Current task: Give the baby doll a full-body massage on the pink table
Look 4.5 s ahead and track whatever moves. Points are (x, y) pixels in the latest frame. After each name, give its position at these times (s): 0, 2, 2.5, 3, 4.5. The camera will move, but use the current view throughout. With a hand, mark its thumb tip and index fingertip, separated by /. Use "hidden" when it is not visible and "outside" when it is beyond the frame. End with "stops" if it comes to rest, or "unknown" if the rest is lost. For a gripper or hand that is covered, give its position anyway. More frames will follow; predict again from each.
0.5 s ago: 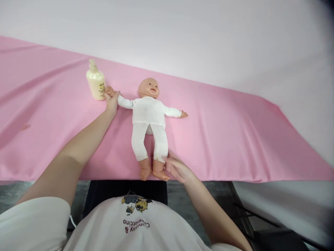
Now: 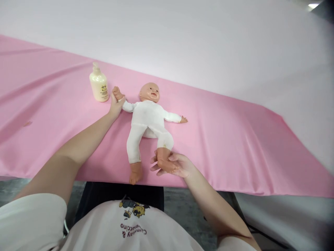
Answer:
right hand: (168, 159)/(155, 154) (178, 170)/(162, 165) (191, 176)/(169, 162) (176, 141)/(158, 149) (179, 174)/(161, 171)

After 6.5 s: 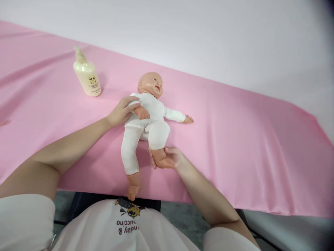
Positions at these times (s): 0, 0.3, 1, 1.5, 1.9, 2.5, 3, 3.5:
left hand: (135, 112)/(140, 103) (129, 105)/(129, 91) (131, 108)/(135, 98) (135, 114)/(141, 113) (136, 113)/(141, 110) (134, 109)/(139, 101) (127, 102)/(125, 88) (128, 106)/(131, 93)
right hand: (164, 149)/(150, 155) (167, 167)/(151, 170) (181, 152)/(164, 163) (170, 134)/(160, 145) (170, 136)/(159, 147) (171, 150)/(157, 159) (172, 191)/(153, 186) (177, 174)/(162, 175)

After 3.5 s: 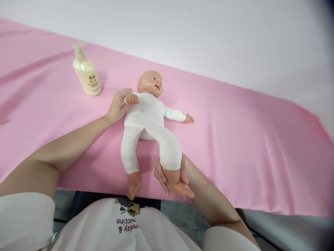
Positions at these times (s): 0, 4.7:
left hand: (128, 105)/(131, 91) (122, 95)/(120, 86)
right hand: (177, 173)/(162, 175) outside

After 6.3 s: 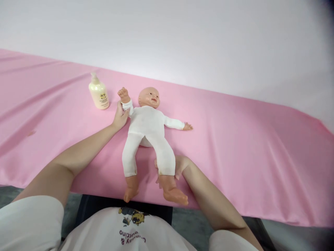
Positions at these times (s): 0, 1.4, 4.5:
left hand: (129, 110)/(126, 102) (138, 119)/(142, 117) (138, 118)/(142, 114)

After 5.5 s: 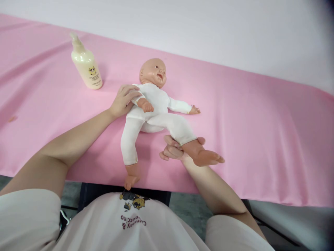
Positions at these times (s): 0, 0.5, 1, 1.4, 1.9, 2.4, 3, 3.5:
left hand: (136, 100)/(141, 95) (136, 100)/(141, 95) (136, 100)/(141, 95) (137, 100)/(141, 95) (137, 101)/(141, 96) (135, 99)/(137, 90) (125, 87)/(122, 79) (130, 92)/(128, 81)
right hand: (206, 136)/(181, 147) (204, 134)/(178, 145) (205, 136)/(179, 146) (205, 136)/(178, 145) (181, 125)/(164, 130) (181, 135)/(162, 140) (190, 169)/(167, 166) unknown

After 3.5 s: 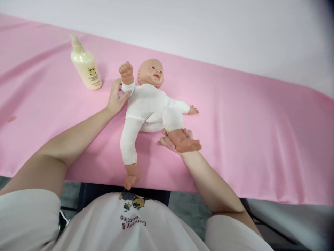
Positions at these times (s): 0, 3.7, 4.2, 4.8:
left hand: (130, 92)/(127, 82) (136, 100)/(137, 89) (136, 101)/(137, 89) unknown

